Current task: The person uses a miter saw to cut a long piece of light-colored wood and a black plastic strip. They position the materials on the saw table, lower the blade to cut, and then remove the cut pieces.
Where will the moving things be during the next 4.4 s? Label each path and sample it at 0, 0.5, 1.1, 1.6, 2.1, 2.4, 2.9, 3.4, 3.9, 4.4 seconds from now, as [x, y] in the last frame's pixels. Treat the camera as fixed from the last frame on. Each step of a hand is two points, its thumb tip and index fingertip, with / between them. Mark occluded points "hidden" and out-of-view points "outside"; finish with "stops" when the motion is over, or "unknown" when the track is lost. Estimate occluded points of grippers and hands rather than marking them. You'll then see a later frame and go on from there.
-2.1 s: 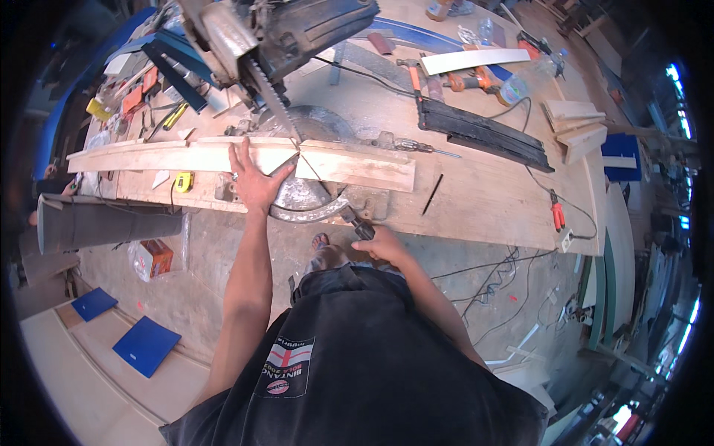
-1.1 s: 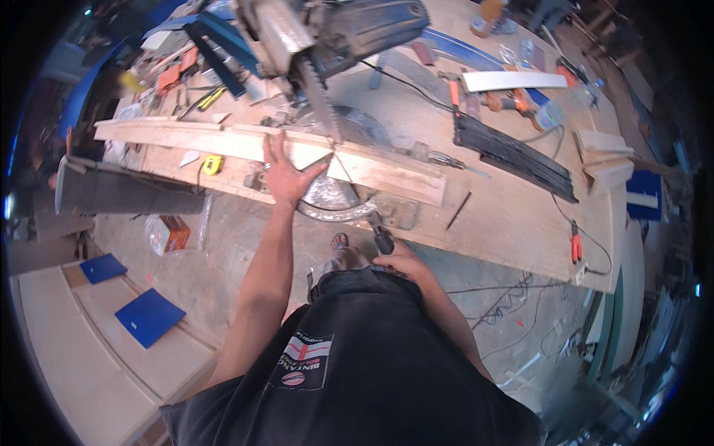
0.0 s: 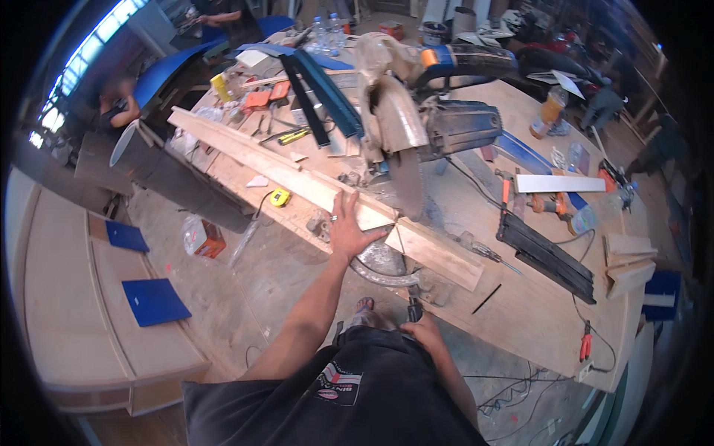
miter saw: [413, 128] [404, 125] [404, 139] [407, 141] [406, 147] [405, 151] [403, 150] [408, 142] stops
left hand: [385, 234]/[352, 192] [382, 233]/[352, 192] [382, 232]/[353, 191] [384, 232]/[353, 190] [385, 233]/[353, 190] [384, 232]/[353, 190] [383, 232]/[351, 190] [363, 307]/[342, 284] [312, 327]/[308, 315] [264, 278]/[264, 278]
right hand: [400, 326]/[408, 323] [393, 324]/[402, 322] [400, 323]/[409, 311] [400, 323]/[404, 321] [400, 324]/[407, 323] [403, 324]/[410, 324] [401, 329]/[403, 327] [438, 343]/[437, 346] [335, 311]/[340, 304] [323, 142]/[335, 116]

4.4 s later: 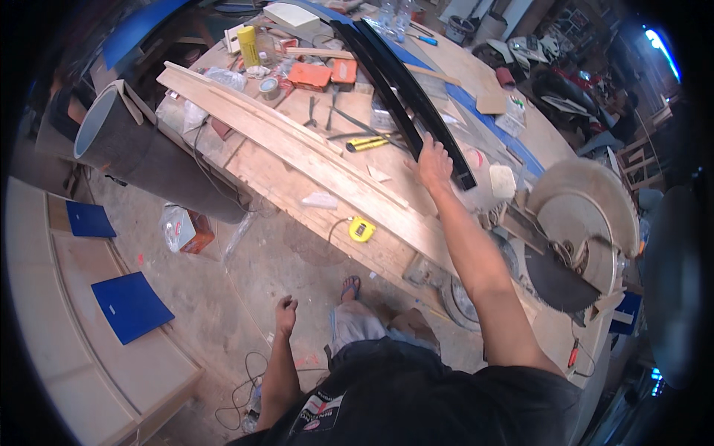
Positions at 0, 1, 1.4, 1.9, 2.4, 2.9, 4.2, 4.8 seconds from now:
long black plastic strip: [383, 85] [372, 267] [459, 362] [501, 366] [521, 339] [538, 319] [533, 316] [532, 316]
left hand: [296, 301]/[292, 297] [277, 166]/[324, 131] [429, 323]/[435, 327] [425, 284]/[430, 290] [417, 301]/[410, 306] [528, 326]/[539, 306] [518, 319]/[525, 290] [518, 319]/[526, 291]
right hand: [411, 163]/[431, 135] [450, 371]/[446, 365] [461, 386]/[474, 360] [504, 389]/[516, 371] [534, 360]/[543, 345] [541, 332]/[549, 317] stops

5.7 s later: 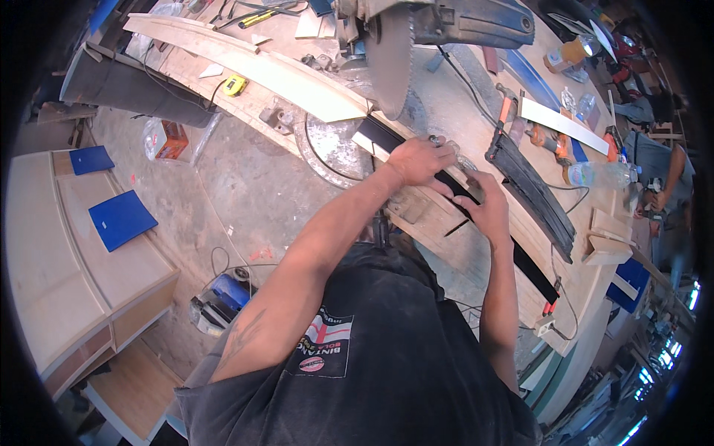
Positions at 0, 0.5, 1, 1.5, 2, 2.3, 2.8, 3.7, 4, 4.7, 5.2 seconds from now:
long black plastic strip: [464, 197] [480, 215] [475, 208] [468, 199] [472, 208] stops
miter saw: [402, 31] [402, 31] [402, 31] [402, 31] [398, 22] [395, 20] [395, 28] [393, 31] [393, 30] [393, 15] [398, 13]
left hand: [447, 192]/[450, 160] [449, 157]/[437, 148] [455, 144]/[441, 146] stops
right hand: [455, 203]/[470, 169] [436, 189]/[455, 161] [436, 189]/[454, 159] [447, 188]/[464, 159] unknown

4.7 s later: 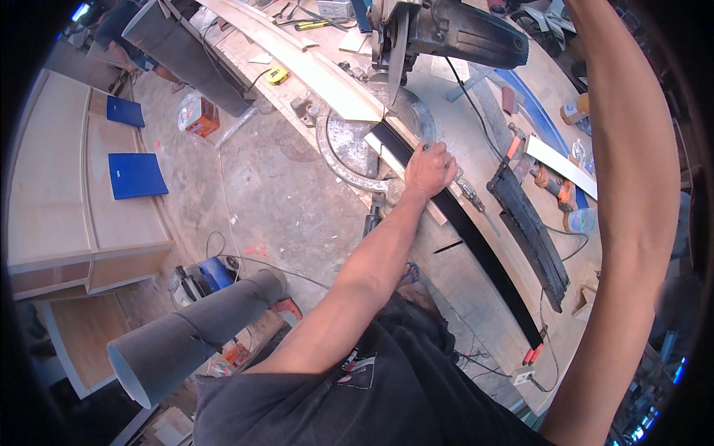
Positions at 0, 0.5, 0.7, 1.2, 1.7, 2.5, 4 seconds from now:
long black plastic strip: [465, 229] [467, 228] [466, 226] [465, 212] [469, 218] [469, 229] [476, 228]
miter saw: [415, 31] [420, 30] [420, 27] [457, 12] [483, 18] [429, 44] [428, 81]
left hand: [454, 163]/[446, 165] [455, 164]/[450, 166] [457, 163]/[451, 165] [466, 168]/[463, 171] [470, 169]/[470, 173] [458, 164]/[453, 167] [462, 163]/[459, 161]
right hand: outside outside outside outside outside [485, 31]/[476, 1] [465, 141]/[474, 126]

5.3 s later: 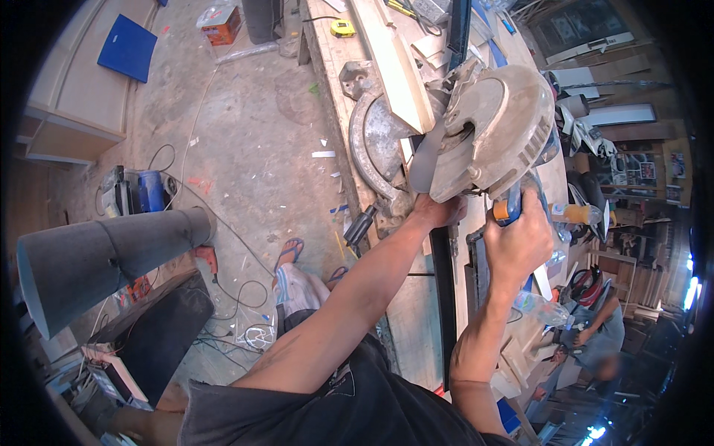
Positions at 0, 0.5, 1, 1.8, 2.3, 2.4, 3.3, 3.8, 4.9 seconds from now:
miter saw: [488, 134] [486, 133] [484, 135] [482, 137] [480, 138] [480, 139] [475, 142] [481, 138] [507, 120]
left hand: [461, 209]/[455, 207] [461, 207]/[456, 205] [455, 200]/[453, 197] [464, 197]/[463, 191] [465, 200]/[466, 190] [465, 202]/[467, 189] [466, 203]/[466, 193] [463, 200]/[462, 192] [463, 209]/[458, 206]
right hand: [501, 210]/[518, 196] [500, 210]/[516, 198] [494, 213]/[511, 200] [488, 216]/[506, 201] [486, 219]/[505, 197] [486, 219]/[505, 195] [477, 218]/[497, 199] [485, 216]/[507, 194] [538, 183]/[560, 156]

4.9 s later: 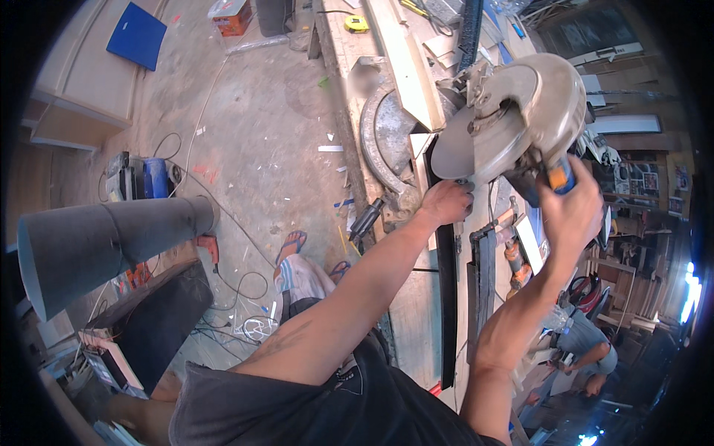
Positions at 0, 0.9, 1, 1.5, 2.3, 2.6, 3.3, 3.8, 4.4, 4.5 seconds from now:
long black plastic strip: [446, 262] [442, 265] [442, 267] [437, 269] [401, 315] [395, 315] [391, 322] [420, 337] [406, 355] [403, 358]
miter saw: [515, 120] [526, 87] [524, 85] [503, 97] stops
left hand: [468, 207]/[463, 204] [462, 200]/[456, 198] [461, 198]/[454, 197] [459, 194]/[450, 192] [379, 215]/[380, 197] [367, 216]/[375, 207] [409, 322]/[416, 306] [437, 360]/[452, 355] [423, 382]/[444, 381] [420, 386]/[441, 386]
right hand: [544, 182]/[566, 157] [607, 98]/[627, 89] [626, 131]/[646, 124] [426, 308]/[448, 295] [411, 369]/[431, 358] [408, 370]/[428, 361] [362, 369]/[372, 378] [350, 339]/[363, 343] stops

